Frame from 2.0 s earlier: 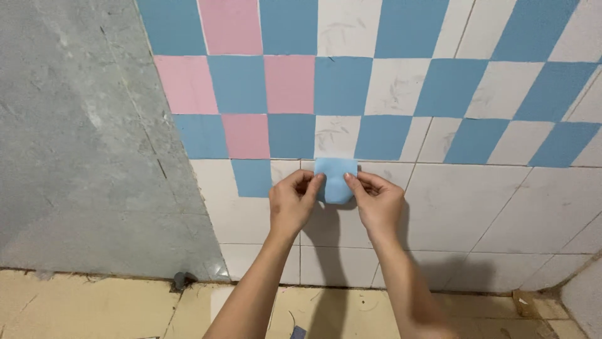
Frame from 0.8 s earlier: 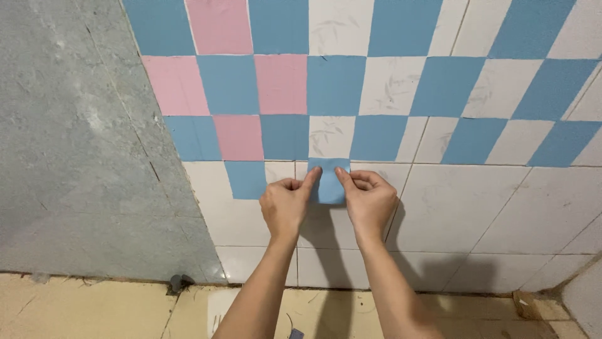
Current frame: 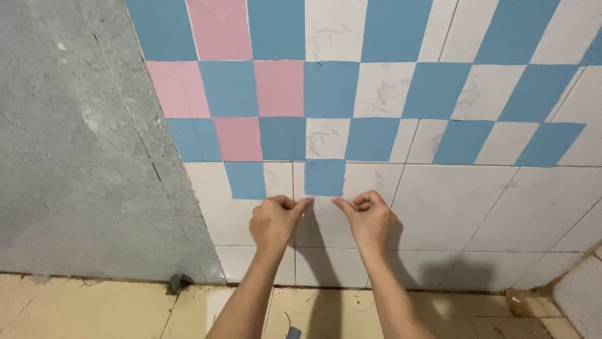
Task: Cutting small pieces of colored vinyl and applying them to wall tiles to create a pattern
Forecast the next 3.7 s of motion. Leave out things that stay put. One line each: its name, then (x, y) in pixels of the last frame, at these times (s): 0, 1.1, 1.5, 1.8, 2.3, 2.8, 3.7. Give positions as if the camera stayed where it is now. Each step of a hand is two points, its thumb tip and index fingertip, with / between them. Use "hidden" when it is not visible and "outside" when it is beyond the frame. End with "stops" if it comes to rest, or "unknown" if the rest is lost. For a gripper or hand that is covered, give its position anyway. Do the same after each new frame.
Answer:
left hand: (308, 206)/(298, 216) (301, 232)/(312, 195) (297, 229)/(315, 195) (296, 240)/(317, 207) (302, 230)/(327, 203) (269, 267)/(272, 273) (261, 307)/(264, 301)
right hand: (338, 204)/(356, 206) (340, 218)/(342, 181) (342, 233)/(340, 196) (346, 239)/(340, 205) (337, 226)/(329, 197) (344, 233)/(336, 208) (273, 331)/(253, 313)

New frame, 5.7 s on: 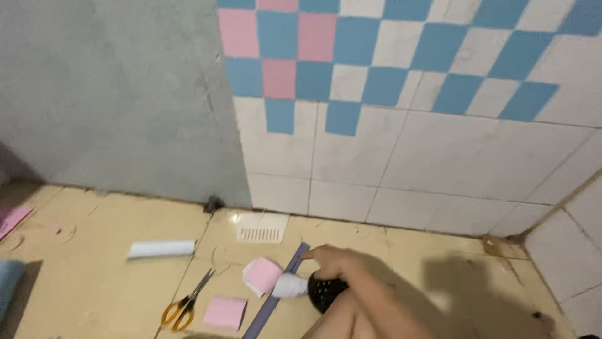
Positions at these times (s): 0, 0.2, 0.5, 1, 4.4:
curled white-backed vinyl piece: (290, 285) (290, 285) (290, 285) (278, 296) hidden
right hand: (325, 275)/(300, 259) (320, 281)/(316, 272) (312, 286)/(311, 274) (289, 280)/(288, 280) (341, 125)/(342, 109)

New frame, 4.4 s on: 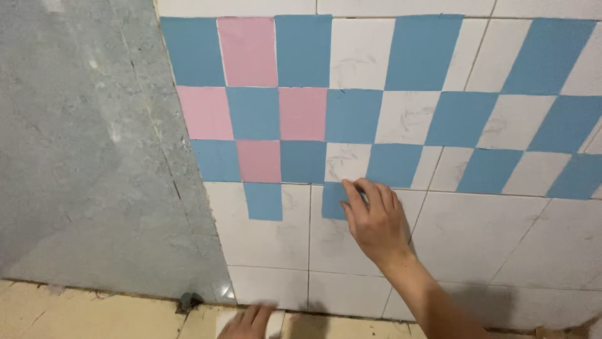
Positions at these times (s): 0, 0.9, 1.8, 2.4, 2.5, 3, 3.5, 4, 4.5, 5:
small blue vinyl square: (334, 201) (339, 205) (351, 228) (350, 238) (347, 241) (343, 214) (350, 212) stops
left hand: (286, 316)/(281, 290) (326, 187)/(327, 190) (335, 222)/(320, 198) (342, 217)/(341, 211) (343, 219)/(342, 214) (330, 201)/(323, 195) (335, 197)/(318, 199) (333, 194)/(315, 198) (335, 194)/(316, 199) (338, 194)/(310, 200)
right hand: (344, 201)/(344, 183) (347, 192)/(349, 192) (366, 222)/(369, 214) (364, 222)/(362, 202) (364, 230)/(363, 211) (364, 208)/(370, 195) (362, 203)/(383, 203) (364, 198)/(379, 201) (361, 196)/(374, 200) (359, 196)/(375, 198)

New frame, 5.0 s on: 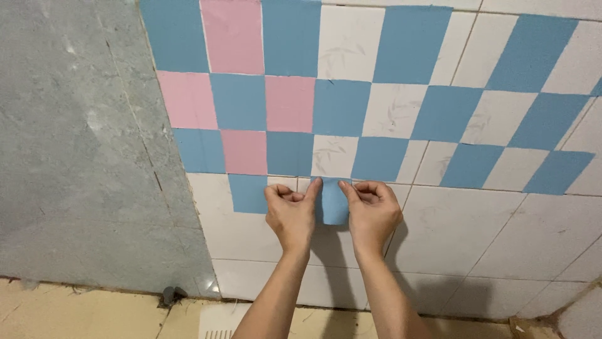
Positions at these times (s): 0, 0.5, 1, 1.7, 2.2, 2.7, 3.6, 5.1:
left hand: (321, 185)/(293, 192) (319, 207)/(299, 209) (310, 223)/(293, 211) (321, 240)/(329, 206) (323, 238)/(328, 205) (298, 267)/(309, 235) (317, 179)/(315, 180) (337, 178)/(334, 183)
right hand: (343, 188)/(358, 190) (337, 204)/(354, 202) (343, 215)/(362, 209) (333, 242)/(339, 207) (330, 238)/(332, 204) (328, 259)/(326, 229) (337, 235)/(340, 224) (355, 204)/(364, 188)

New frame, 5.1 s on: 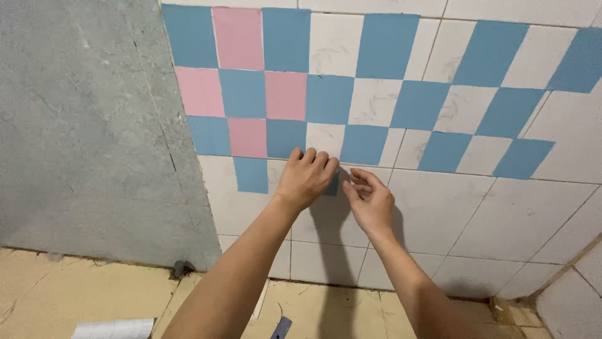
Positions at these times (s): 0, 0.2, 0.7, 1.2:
small blue vinyl square: (332, 184) (332, 188) (282, 230) (204, 268)
left hand: (328, 162)/(325, 166) (336, 160)/(333, 163) (269, 215)/(269, 224) (156, 259)/(151, 237)
right hand: (345, 185)/(353, 172) (344, 189)/(351, 175) (316, 200)/(296, 203) (208, 272)/(210, 259)

